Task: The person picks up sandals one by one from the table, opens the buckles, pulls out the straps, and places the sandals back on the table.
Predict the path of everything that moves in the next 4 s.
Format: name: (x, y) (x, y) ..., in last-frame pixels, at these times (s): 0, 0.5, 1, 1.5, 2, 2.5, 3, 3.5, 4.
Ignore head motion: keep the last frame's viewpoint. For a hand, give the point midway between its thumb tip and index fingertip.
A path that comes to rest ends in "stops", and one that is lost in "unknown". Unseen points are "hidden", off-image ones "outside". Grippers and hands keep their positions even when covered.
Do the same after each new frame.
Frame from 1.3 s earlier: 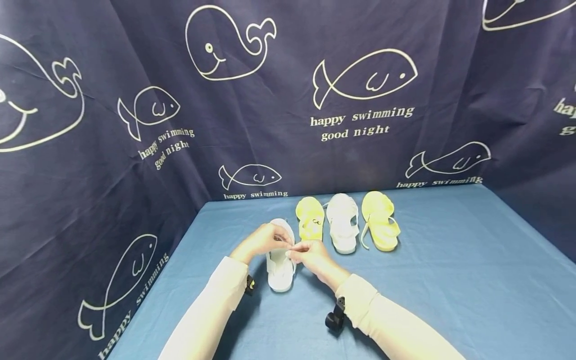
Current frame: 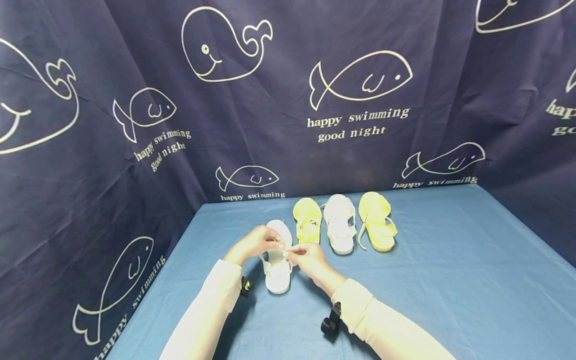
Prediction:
left hand: (288, 247) (283, 243) (273, 242) (273, 239) (267, 227) (267, 228) (265, 230) (262, 235) (263, 240)

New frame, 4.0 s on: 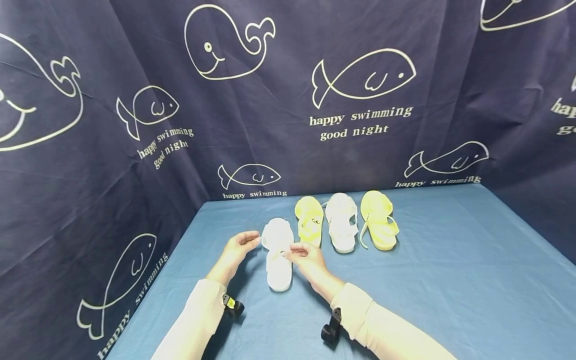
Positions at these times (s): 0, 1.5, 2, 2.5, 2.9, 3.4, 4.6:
white sandal: (278, 255) (278, 254) (278, 252) (277, 243) (277, 237) (277, 232) (278, 225)
left hand: (264, 238) (273, 268) (273, 266) (273, 256) (275, 249) (274, 243) (275, 235)
right hand: (292, 253) (291, 263) (290, 261) (288, 251) (287, 243) (285, 238) (291, 230)

